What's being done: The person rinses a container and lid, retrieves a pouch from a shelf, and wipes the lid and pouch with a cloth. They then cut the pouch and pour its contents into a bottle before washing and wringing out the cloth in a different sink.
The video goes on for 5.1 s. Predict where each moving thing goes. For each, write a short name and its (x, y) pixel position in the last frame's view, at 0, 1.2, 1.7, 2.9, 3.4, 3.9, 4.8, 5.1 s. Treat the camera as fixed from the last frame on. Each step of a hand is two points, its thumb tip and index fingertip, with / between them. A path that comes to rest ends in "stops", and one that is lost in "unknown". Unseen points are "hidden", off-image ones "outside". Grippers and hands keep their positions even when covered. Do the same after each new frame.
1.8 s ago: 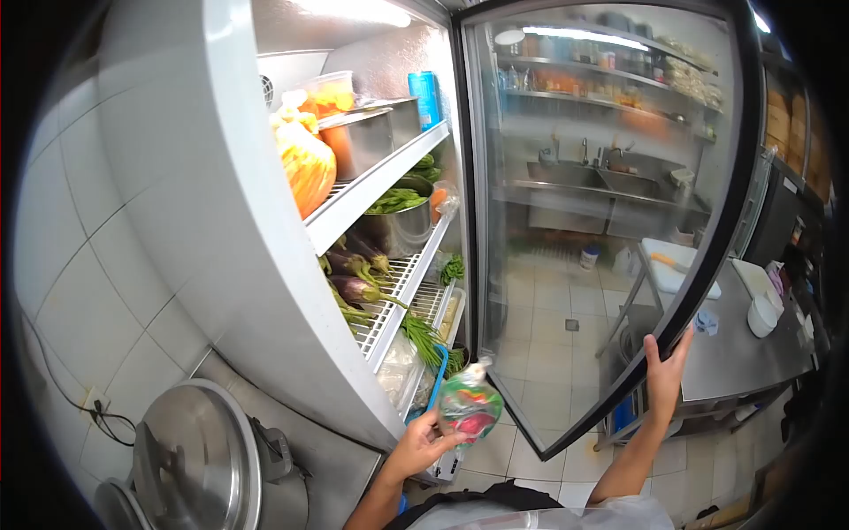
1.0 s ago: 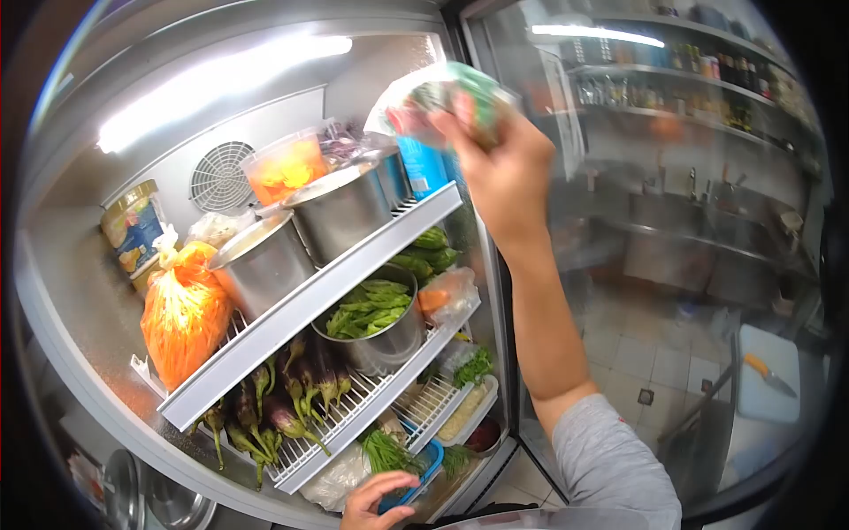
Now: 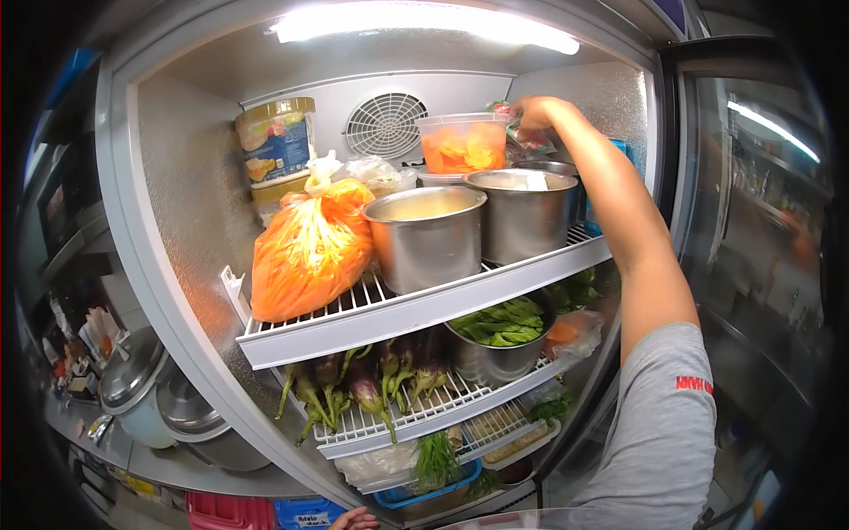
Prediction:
glass fridge door: (749, 278) (749, 278) (749, 278) (749, 278) (749, 278) (749, 278) (749, 278) (723, 472)
small green and red packet: (520, 129) (464, 124) (464, 124) (464, 124) hidden hidden hidden hidden
left hand: outside/(364, 511) outside/(359, 519) outside/(359, 516) outside/(378, 508) outside unknown
right hand: (530, 143)/(519, 127) (489, 141)/(491, 127) (434, 223)/(440, 221) (417, 216)/(424, 210) (317, 217)/(317, 207) (264, 230)/(267, 228) outside unknown

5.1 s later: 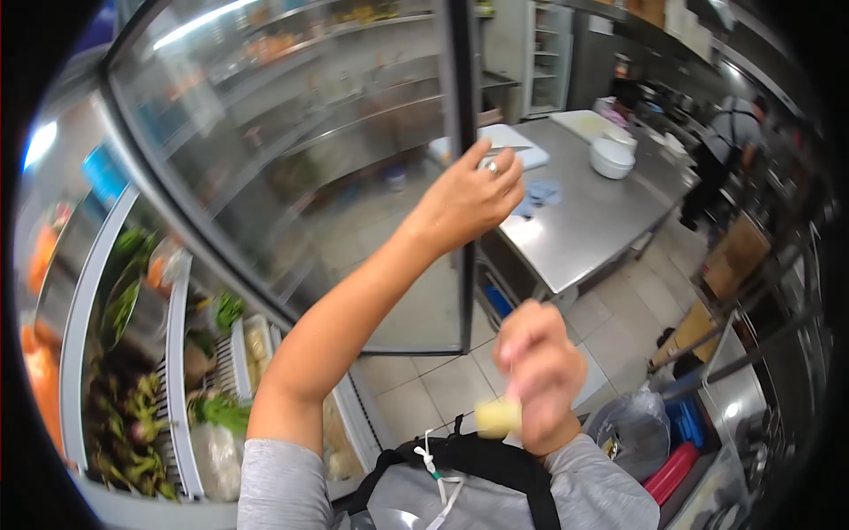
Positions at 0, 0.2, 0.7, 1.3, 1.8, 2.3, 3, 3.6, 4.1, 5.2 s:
glass fridge door: (325, 172) (314, 142) (311, 146) (289, 231) (241, 281) hidden hidden hidden hidden hidden
left hand: (491, 197)/(503, 184) (485, 221)/(480, 211) (542, 303)/(544, 272) (497, 437)/(500, 424) (398, 455)/(395, 441) (500, 446)/(511, 433) outside outside outside unknown
right hand: (490, 416)/(497, 385) outside/(529, 524) (515, 436)/(512, 410) outside/(522, 525) outside outside outside outside outside unknown

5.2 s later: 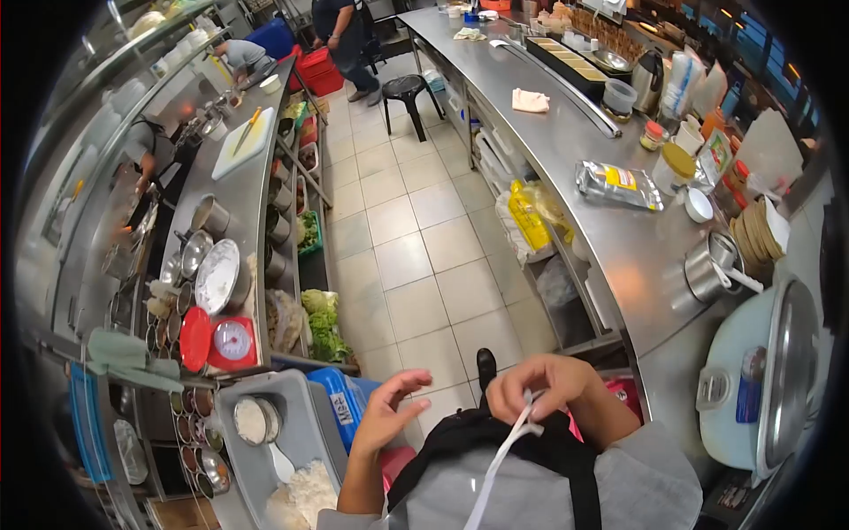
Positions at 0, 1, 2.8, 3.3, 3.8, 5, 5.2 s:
white storage box lid: (496, 159) (496, 159) (496, 159) (496, 159) (496, 159) (493, 150) (487, 140)
left hand: (428, 405)/(428, 378) (353, 76)/(384, 57) (333, 36)/(335, 22) unknown
right hand: (537, 422)/(529, 419) (412, 8)/(407, 8) outside/(407, 1) unknown

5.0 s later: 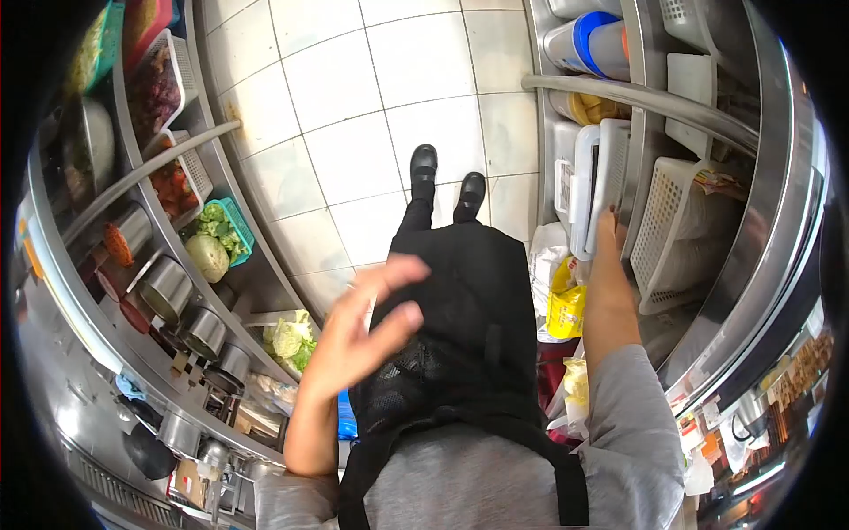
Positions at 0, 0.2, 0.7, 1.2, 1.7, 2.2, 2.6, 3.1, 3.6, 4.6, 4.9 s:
pink-handled scissors: hidden hidden (601, 189) (601, 207) (568, 368) (725, 358) (704, 381) stops
left hand: (414, 334)/(411, 295) (410, 308)/(396, 280) (407, 314)/(395, 294) (416, 305)/(403, 281) (585, 375)/(583, 320) (713, 377)/(735, 348) (661, 453)/(688, 447) (613, 514)/(642, 487) unknown
right hand: (604, 203)/(613, 201) (593, 206)/(599, 205) (595, 208)/(603, 204) (595, 224)/(601, 213) (585, 409)/(592, 390) (596, 515)/(595, 511) (604, 476)/(601, 475) (595, 489)/(607, 475) unknown

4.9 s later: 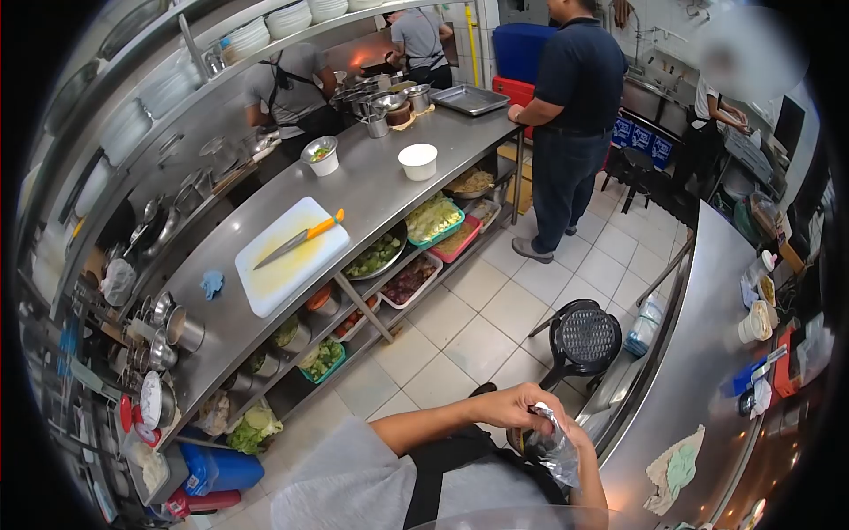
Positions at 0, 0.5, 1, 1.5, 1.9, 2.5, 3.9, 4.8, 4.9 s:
silver sauce pouch with yellow label: (550, 443) (565, 383) (566, 337) (614, 379) (649, 499) outside outside stops
left hand: (544, 439)/(559, 432) (548, 336)/(560, 334) (551, 271)/(558, 269) (648, 350)/(651, 356) (683, 486)/(681, 490) (675, 527)/(682, 527) (661, 528)/(663, 525) outside outside/(680, 529)
right hand: (545, 420)/(539, 417) (570, 369)/(574, 367) (568, 330)/(572, 325) (608, 403)/(613, 405) (617, 506)/(638, 524) outside unknown

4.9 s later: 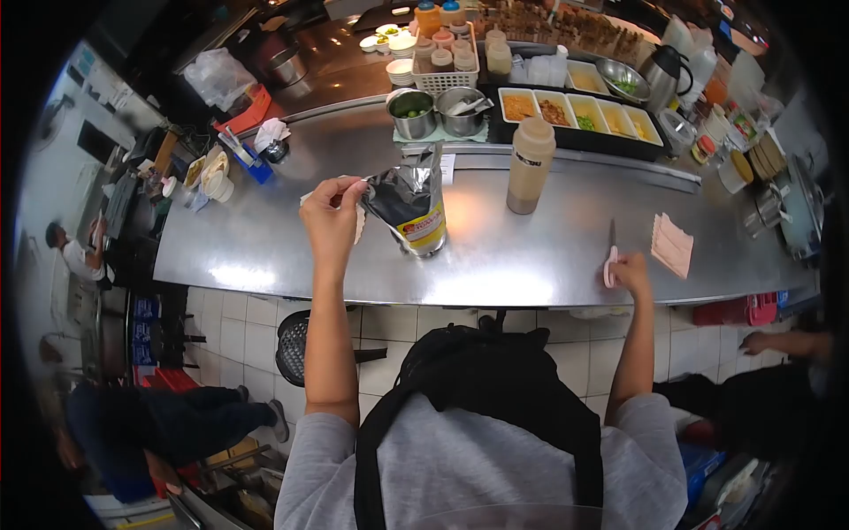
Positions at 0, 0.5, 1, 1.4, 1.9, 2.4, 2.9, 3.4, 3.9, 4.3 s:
pink-handled scissors: (612, 258) (490, 133) (398, 156) (384, 163) (384, 158) (380, 166) (371, 164) (624, 240) (609, 225) (604, 210)
left hand: (363, 184)/(357, 182) (352, 183)/(353, 182) (352, 180)/(352, 172) (353, 181)/(353, 179) (354, 181)/(354, 180) (353, 183)/(353, 183) (322, 173)/(322, 171) (423, 255)/(421, 248) (494, 229)/(492, 224) (574, 202)/(542, 171)
right hand: (620, 260)/(623, 259) (527, 160)/(509, 134) (422, 146)/(400, 142) (411, 161)/(388, 150) (416, 167)/(385, 156) (408, 178)/(387, 160) (400, 173)/(387, 155) (617, 234)/(627, 238) (616, 241)/(612, 227) (612, 227)/(613, 208)

